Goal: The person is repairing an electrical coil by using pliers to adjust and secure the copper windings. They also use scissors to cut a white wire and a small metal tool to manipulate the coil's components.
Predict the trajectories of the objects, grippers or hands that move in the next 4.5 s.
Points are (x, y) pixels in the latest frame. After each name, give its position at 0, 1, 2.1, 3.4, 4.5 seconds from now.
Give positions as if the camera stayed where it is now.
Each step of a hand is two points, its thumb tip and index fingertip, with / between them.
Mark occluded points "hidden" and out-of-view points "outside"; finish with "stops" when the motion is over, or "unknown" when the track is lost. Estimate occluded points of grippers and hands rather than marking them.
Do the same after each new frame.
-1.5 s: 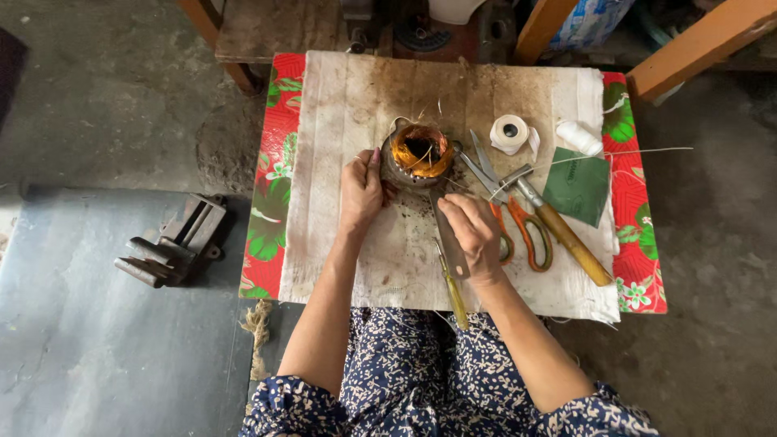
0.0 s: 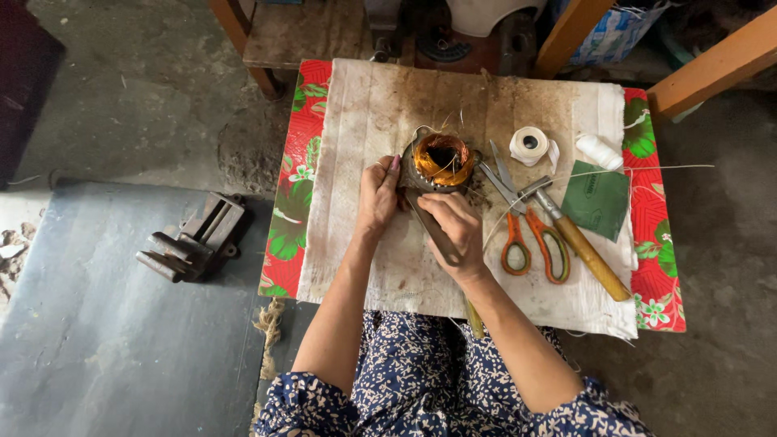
motor stator with copper windings: (438, 164) (437, 164) (439, 165) (436, 158) (468, 150)
flat metal file: (433, 227) (454, 218) (443, 233) (510, 218) (526, 221)
left hand: (397, 159)/(410, 171) (396, 160)/(407, 171) (400, 157)/(405, 172) (398, 148)/(408, 146) (456, 168)/(458, 93)
right hand: (429, 215)/(425, 202) (433, 207)/(432, 200) (435, 211)/(429, 201) (504, 237)/(517, 225) (466, 235)/(480, 203)

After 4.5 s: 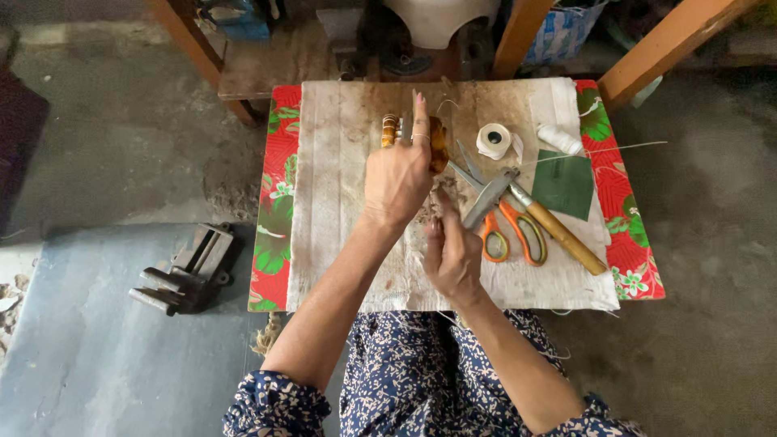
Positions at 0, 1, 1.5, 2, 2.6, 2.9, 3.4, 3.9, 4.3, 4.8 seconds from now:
motor stator with copper windings: (427, 144) (423, 162) (416, 158) stops
flat metal file: (486, 200) (482, 206) (507, 188) (458, 207) (444, 219) (420, 214) (416, 217) (410, 218) (421, 218) (426, 211)
left hand: (420, 162)/(409, 94) (398, 180)/(368, 153) (384, 193)/(388, 165) (379, 192)/(385, 165) stops
right hand: (435, 222)/(442, 190) (466, 208)/(497, 206) (489, 193)/(495, 197) (444, 204)/(447, 195) (434, 210)/(437, 203) (414, 206)/(414, 198) (409, 208)/(408, 200) (404, 206)/(401, 197) (422, 220)/(408, 208) (422, 209)/(409, 201)

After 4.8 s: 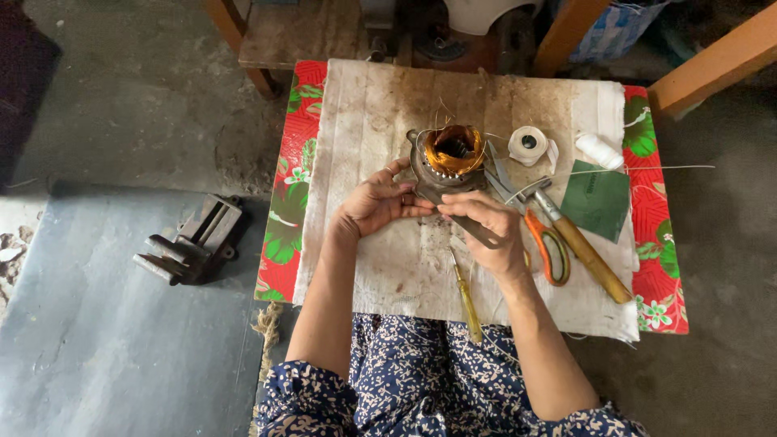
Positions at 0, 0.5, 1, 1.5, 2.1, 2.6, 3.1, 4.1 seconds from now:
flat metal file: (459, 218) (464, 217) (450, 216) (491, 213) (482, 203) (480, 196) (486, 192) (492, 186)
left hand: (408, 185)/(417, 158) (389, 158)/(419, 161) (390, 159)/(418, 160) (390, 158)/(421, 159) (391, 158)/(420, 157) (407, 183)/(417, 156) stops
right hand: (453, 214)/(442, 205) (458, 218)/(449, 213) (453, 214)/(443, 205) (476, 213)/(474, 202) (470, 205)/(470, 200) (474, 198)/(473, 192) (476, 194)/(475, 187) (481, 188)/(480, 183)

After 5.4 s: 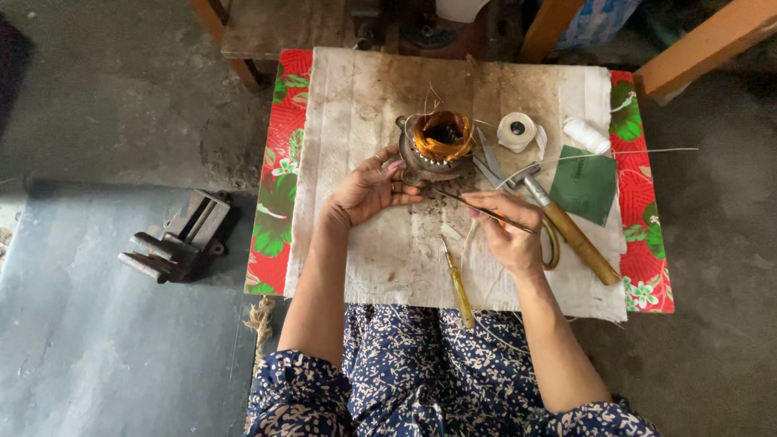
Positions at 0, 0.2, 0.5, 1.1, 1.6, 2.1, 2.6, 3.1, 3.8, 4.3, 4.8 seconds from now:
flat metal file: (484, 211) (489, 229) (456, 219) (474, 220) (471, 189) (473, 196) (492, 195) (490, 186) (503, 200) (509, 197) (484, 192)
left hand: (395, 167)/(408, 147) (398, 166)/(414, 146) (392, 160)/(409, 149) (387, 158)/(400, 152) (394, 172)/(407, 146) (395, 174)/(406, 145) (402, 172)/(406, 145) (406, 166)/(405, 156) (405, 161)/(408, 155) (399, 160)/(402, 160) (398, 161)/(404, 162)
right hand: (473, 210)/(471, 201) (463, 209)/(465, 202) (448, 210)/(446, 197) (468, 208)/(471, 196) (464, 190)/(463, 177) (469, 194)/(467, 182) (478, 193)/(474, 182) (483, 188)/(480, 178) (490, 199)/(483, 192) (496, 193)/(489, 187) (477, 191)/(467, 186)

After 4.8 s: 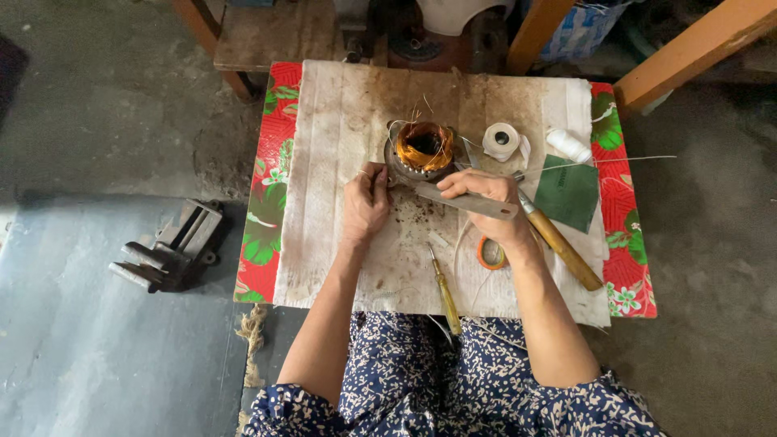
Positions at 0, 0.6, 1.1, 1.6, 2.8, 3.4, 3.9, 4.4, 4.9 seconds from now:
flat metal file: (465, 200) (466, 202) (464, 198) (465, 184) (469, 200) (466, 195) (471, 198) (479, 196) (480, 194)
right hand: (458, 199)/(448, 194) (459, 196)/(453, 193) (460, 193)/(450, 190) (444, 185)/(443, 177) (451, 196)/(453, 186) (447, 189)/(448, 181) (449, 192)/(451, 183) (461, 190)/(463, 183) (460, 188)/(461, 182)

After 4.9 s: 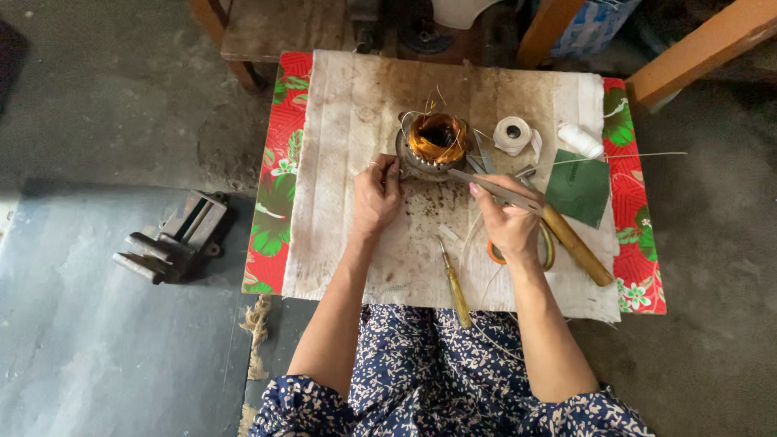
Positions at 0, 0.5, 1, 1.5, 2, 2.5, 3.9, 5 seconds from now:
flat metal file: (495, 191) (507, 204) (486, 216) (468, 225) (473, 217) (486, 216) (483, 194) (507, 192)
right hand: (475, 184)/(476, 179) (483, 191)/(484, 184) (472, 200)/(475, 192) (465, 208)/(462, 198) (461, 202)/(465, 194) (472, 200)/(474, 193) (465, 187)/(467, 184) (485, 183)/(490, 184)

